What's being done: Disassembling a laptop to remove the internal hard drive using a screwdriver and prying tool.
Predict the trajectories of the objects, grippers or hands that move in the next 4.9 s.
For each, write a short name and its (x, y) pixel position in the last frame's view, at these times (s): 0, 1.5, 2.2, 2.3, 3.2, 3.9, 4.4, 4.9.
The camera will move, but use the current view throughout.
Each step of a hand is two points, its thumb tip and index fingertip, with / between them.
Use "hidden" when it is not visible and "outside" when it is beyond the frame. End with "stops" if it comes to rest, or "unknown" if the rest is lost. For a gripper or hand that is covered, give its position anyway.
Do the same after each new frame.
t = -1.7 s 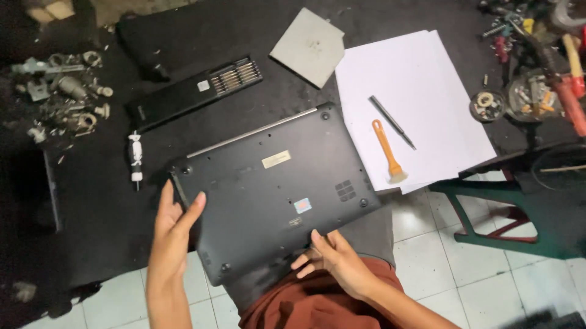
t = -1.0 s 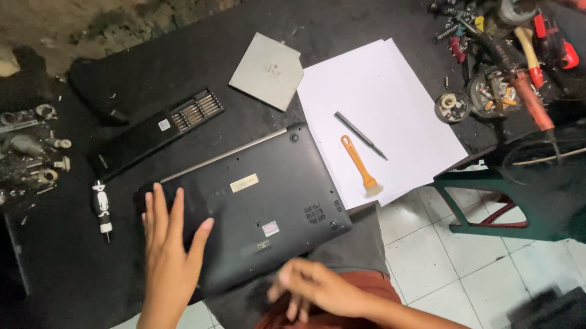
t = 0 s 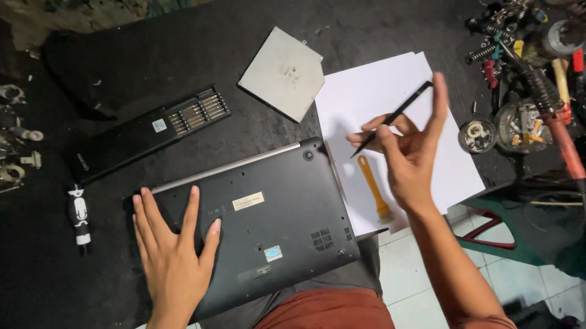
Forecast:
black precision screwdriver: (392, 118) (338, 124) (384, 205) (382, 211) (362, 224) (390, 261) (369, 272) (348, 284)
right hand: (378, 126)/(440, 80) (317, 145)/(359, 105) (361, 213)/(412, 204) (357, 220)/(407, 214) (347, 230)/(388, 240) (371, 264)/(422, 275) (366, 278)/(387, 296) (340, 285)/(371, 306)

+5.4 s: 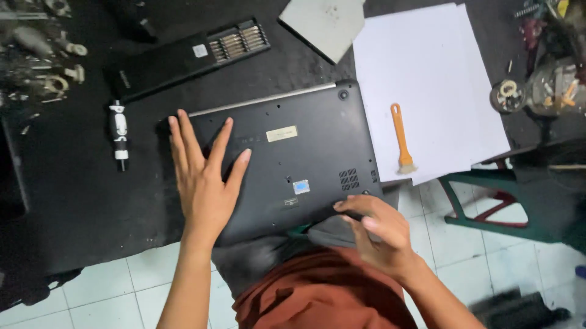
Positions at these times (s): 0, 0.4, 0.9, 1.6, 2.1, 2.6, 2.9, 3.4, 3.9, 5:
black precision screwdriver: (353, 215) (305, 180) (307, 197) (289, 86) (257, 91) (201, 105) (202, 112) (154, 92) (156, 116) (169, 176)
left hand: (246, 152)/(230, 119) (242, 153)/(228, 120) (244, 155)/(226, 122) (222, 193)/(195, 131) (222, 191)/(206, 136) (220, 191)/(205, 137) (220, 191)/(205, 140) (220, 192)/(203, 147) (219, 193)/(196, 149) (200, 231)/(189, 148)
right hand: (350, 217)/(367, 221) (300, 187)/(324, 179) (292, 193)/(306, 202) (286, 102)/(304, 65) (248, 110)/(269, 62) (203, 117)/(194, 85) (205, 122)/(189, 100) (163, 112)/(146, 60) (162, 130)/(137, 92) (176, 183)/(158, 160)

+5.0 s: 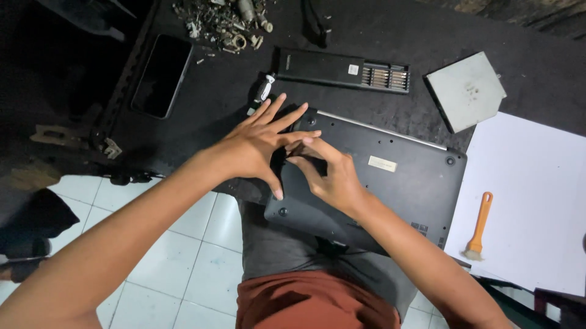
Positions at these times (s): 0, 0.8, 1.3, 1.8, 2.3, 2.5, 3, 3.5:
black precision screwdriver: (297, 149) (305, 192) (271, 218) (352, 228) (352, 248) (348, 245) (412, 213) (391, 213)
left hand: (280, 203)/(307, 136) (276, 199)/(315, 135) (273, 200)/(316, 137) (271, 199)/(318, 136) (271, 199)/(322, 132) stops
right hand: (293, 156)/(302, 133) (292, 202)/(328, 180) (275, 227)/(271, 226) (332, 231)/(381, 228) (330, 245)/(355, 257) (351, 243)/(355, 253) (393, 219)/(440, 226) (381, 217)/(409, 217)

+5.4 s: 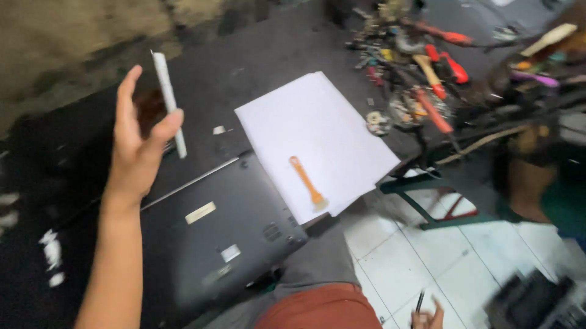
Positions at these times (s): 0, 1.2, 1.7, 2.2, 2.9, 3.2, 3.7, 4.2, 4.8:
black precision screwdriver: (419, 303) (176, 146) (175, 150) (183, 130) (218, 105) (269, 177) (254, 208) (223, 217) (215, 243)
silver optical drive: (168, 104) (75, 253) (111, 230) (105, 224) (170, 255) (214, 235) (221, 240) stops
black screwdriver bit case: hidden (110, 175) (127, 166) (136, 153) stops
left hand: (179, 117)/(138, 70) outside/(30, 228) (54, 185)/(77, 196) (53, 187)/(79, 196) (177, 257)/(151, 235) (225, 238)/(220, 226) (231, 241)/(224, 228) stops
right hand: (406, 311)/(437, 294) (187, 153)/(181, 144) (189, 158)/(181, 151) (192, 143)/(183, 121) (199, 110)/(249, 61) (270, 174)/(299, 144) (259, 206)/(271, 194) (223, 221)/(233, 206) (215, 248)/(208, 250)

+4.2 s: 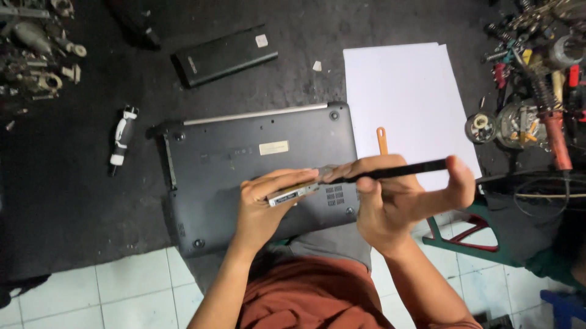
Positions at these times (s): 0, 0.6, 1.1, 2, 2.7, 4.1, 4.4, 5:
black precision screwdriver: (386, 173) (353, 195) (361, 193) (371, 195) (368, 189) (429, 99) (410, 115) (418, 115)
left hand: (313, 193)/(315, 176) (308, 193)/(314, 174) (314, 191)/(312, 175) (322, 193)/(315, 187) (319, 189)/(315, 180) (312, 186)/(302, 179) stops
right hand: (363, 174)/(440, 168) (324, 197)/(386, 207) (396, 205)/(336, 190) (334, 203)/(420, 208) (339, 196)/(418, 195) (430, 100)/(440, 98) (418, 125)/(409, 106) (441, 139)/(412, 93)

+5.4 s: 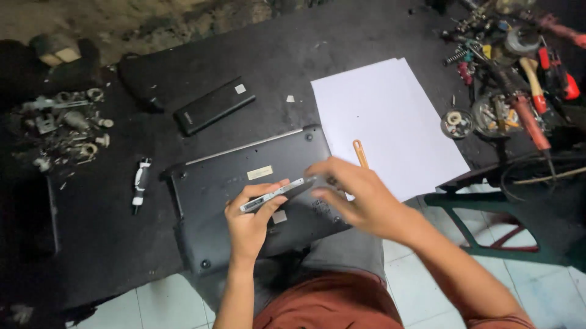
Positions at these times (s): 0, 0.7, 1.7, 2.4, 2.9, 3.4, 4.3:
black precision screwdriver: (331, 183) (396, 163) (410, 211) (355, 157) (337, 157) (336, 159) (321, 167)
silver optical drive: (277, 193) (280, 195) (280, 205) (290, 202) stops
left hand: (287, 192)/(278, 186) (290, 197)/(281, 187) (279, 192)/(258, 173) (292, 194)/(279, 165) (311, 194)/(302, 171) stops
right hand: (312, 194)/(301, 174) (374, 162)/(375, 155) (406, 207)/(399, 201) (348, 162)/(390, 133) (324, 159)/(359, 134) (326, 163)/(359, 139) (314, 172)/(326, 150)

